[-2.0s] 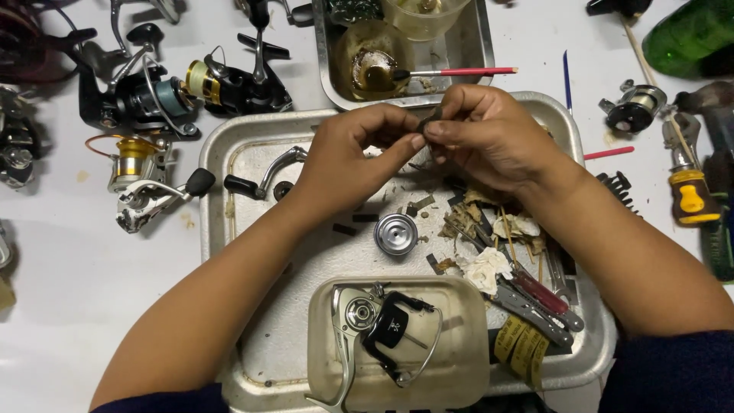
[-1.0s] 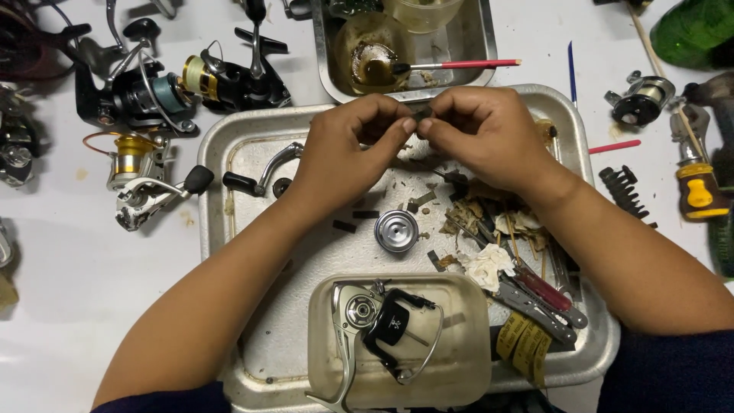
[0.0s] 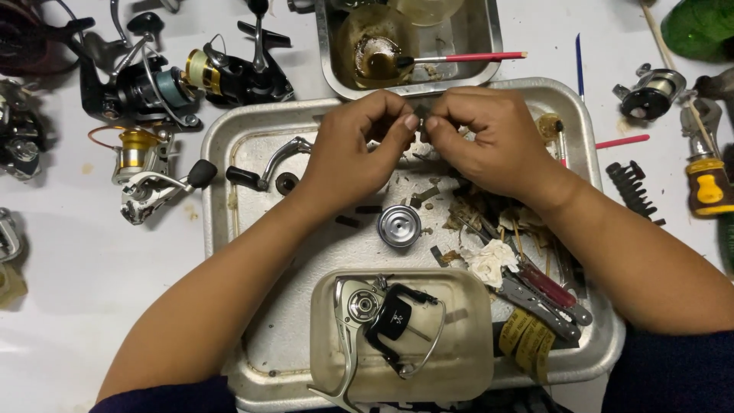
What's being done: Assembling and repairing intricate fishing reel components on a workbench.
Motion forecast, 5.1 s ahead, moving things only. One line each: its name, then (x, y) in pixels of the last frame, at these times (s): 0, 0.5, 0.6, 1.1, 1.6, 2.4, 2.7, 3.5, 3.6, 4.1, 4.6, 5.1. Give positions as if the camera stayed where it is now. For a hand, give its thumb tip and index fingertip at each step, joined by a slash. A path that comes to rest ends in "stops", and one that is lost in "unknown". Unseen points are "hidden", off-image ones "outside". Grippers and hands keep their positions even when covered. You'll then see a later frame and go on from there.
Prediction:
right hand: (422, 115)/(434, 140) (430, 111)/(439, 137) (428, 108)/(437, 128) (428, 116)/(433, 134) (431, 106)/(431, 123) (425, 117)/(434, 139) (424, 121)/(436, 144) (425, 120)/(437, 142) (426, 116)/(437, 139) (427, 104)/(432, 127) stops

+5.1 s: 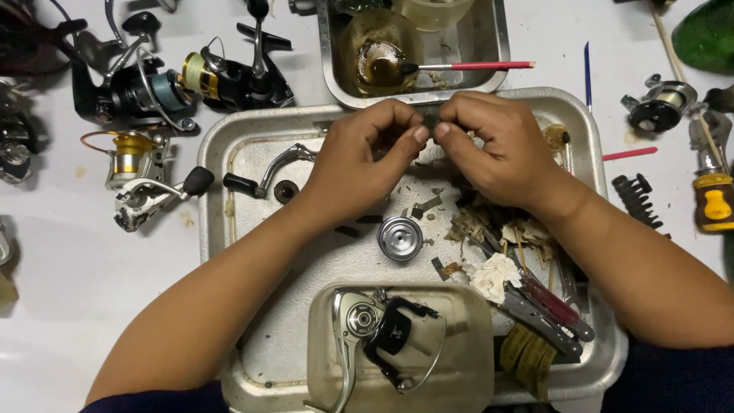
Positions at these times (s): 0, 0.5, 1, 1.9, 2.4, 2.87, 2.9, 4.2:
right hand: (437, 121)/(437, 141) (428, 132)/(434, 151) (432, 127)/(435, 145) (429, 128)/(434, 148) stops

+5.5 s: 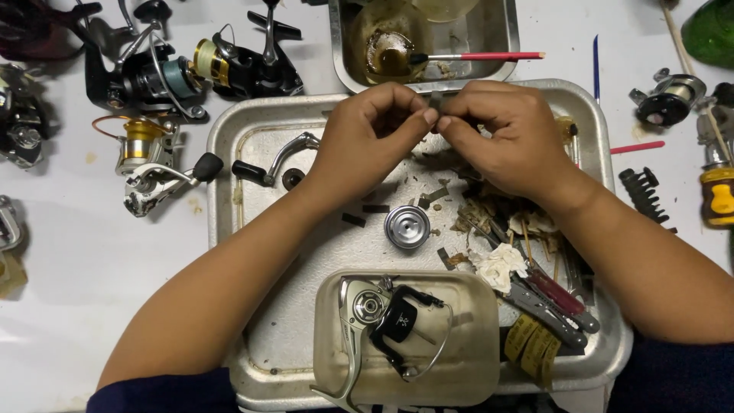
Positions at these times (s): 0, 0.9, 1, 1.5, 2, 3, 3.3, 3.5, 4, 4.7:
left hand: (433, 115)/(426, 121) (430, 123)/(431, 119) (427, 124)/(430, 121) (429, 123)/(430, 116) (432, 118)/(431, 126) (437, 131)/(426, 133) (433, 125)/(424, 129) (433, 126)/(425, 129) (430, 117)/(428, 125) (425, 120)/(424, 118)
right hand: (440, 116)/(442, 128) (445, 114)/(451, 138) (441, 115)/(445, 137) (443, 114)/(448, 135) (438, 125)/(443, 143) (441, 114)/(444, 120) (438, 116)/(434, 112) (438, 117)/(437, 120) (443, 111)/(448, 115) (440, 114)/(443, 131)

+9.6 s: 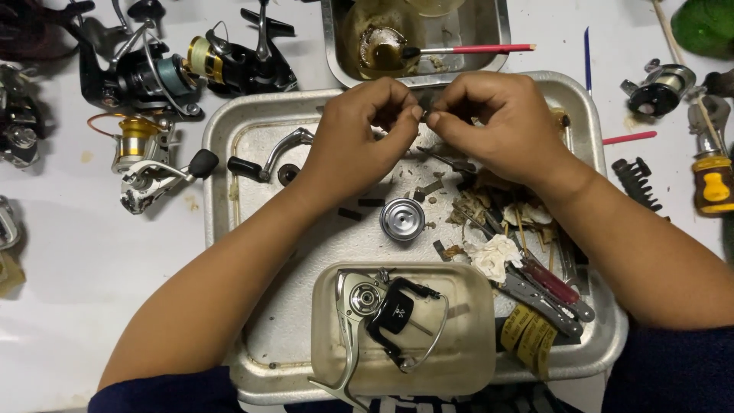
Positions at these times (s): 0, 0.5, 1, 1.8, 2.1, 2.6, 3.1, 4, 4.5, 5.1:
small dark sandpaper piece: (425, 108) (428, 116) (429, 121) (441, 117) (449, 97) (441, 71) (435, 93) (431, 92) (429, 87) (434, 76)
left hand: (415, 113)/(411, 120) (418, 115)/(418, 118) (417, 122)/(420, 119) (425, 125)/(434, 117) (435, 112)/(438, 114) (430, 80)/(426, 87) (420, 105)/(428, 98) (421, 98)/(426, 97) (418, 93)/(421, 98) (425, 90)/(427, 94)
right hand: (428, 117)/(435, 117) (425, 127)/(428, 133) (423, 136)/(436, 161) (438, 132)/(465, 158) (448, 120)/(472, 137) (439, 88)/(448, 119) (441, 96)/(465, 129) (436, 95)/(457, 129) (432, 89)/(448, 120) (438, 81)/(447, 114)

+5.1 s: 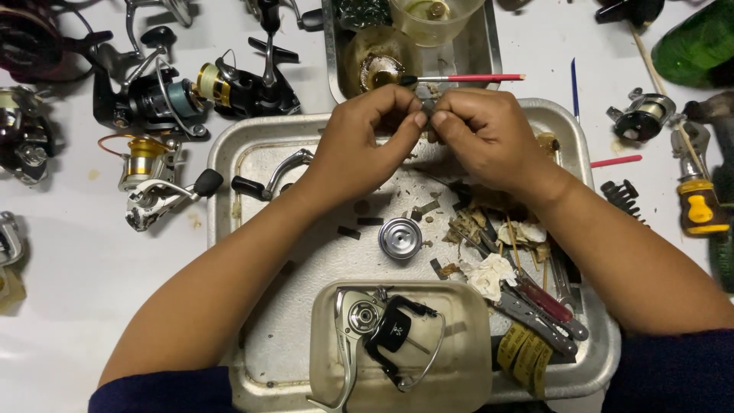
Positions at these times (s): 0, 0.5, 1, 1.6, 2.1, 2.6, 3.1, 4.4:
right hand: (433, 109)/(442, 139) (426, 113)/(439, 141) (429, 111)/(436, 134) (425, 112)/(431, 138) (426, 106)/(426, 118) (427, 108)/(429, 132) (428, 110)/(436, 138) (431, 109)/(440, 135)

